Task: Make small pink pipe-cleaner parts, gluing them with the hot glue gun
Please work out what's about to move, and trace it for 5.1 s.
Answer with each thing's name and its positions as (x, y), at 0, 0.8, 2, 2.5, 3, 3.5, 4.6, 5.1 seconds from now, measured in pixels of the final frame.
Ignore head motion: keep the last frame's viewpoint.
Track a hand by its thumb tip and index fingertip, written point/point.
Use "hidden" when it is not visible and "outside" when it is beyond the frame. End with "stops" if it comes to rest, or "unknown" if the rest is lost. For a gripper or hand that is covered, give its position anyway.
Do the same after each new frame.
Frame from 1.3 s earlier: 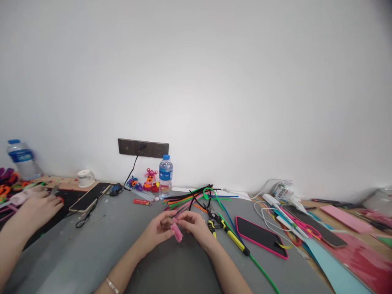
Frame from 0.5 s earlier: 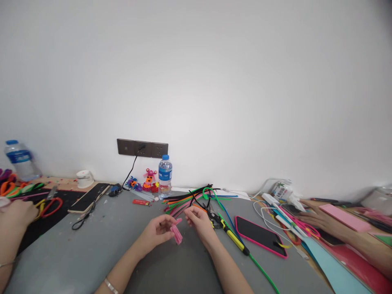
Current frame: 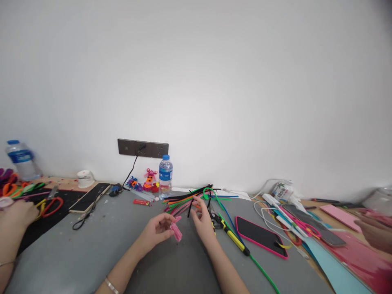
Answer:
folded pink pipe-cleaner part: (176, 232) (175, 231) (171, 219) stops
short pink pipe-cleaner piece: (177, 220) (175, 220) (183, 208) (177, 214) (180, 211) (179, 211) (173, 216) (173, 218)
left hand: (175, 231)/(175, 223) (173, 229)/(174, 221) (170, 219)/(168, 216) (171, 219)/(168, 217) stops
right hand: (192, 208)/(191, 199) (178, 219)/(177, 222) (183, 211)/(186, 214) (180, 219)/(183, 220) (182, 214)/(184, 216) (182, 214)/(183, 216) (179, 218)/(179, 221) (178, 217)/(177, 220)

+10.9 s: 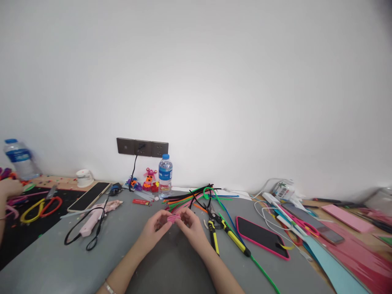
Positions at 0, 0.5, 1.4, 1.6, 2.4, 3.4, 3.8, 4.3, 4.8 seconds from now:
left hand: (173, 221)/(174, 219) (172, 219)/(172, 219) (170, 218)/(169, 213) (169, 217)/(170, 213) (170, 219)/(168, 220) stops

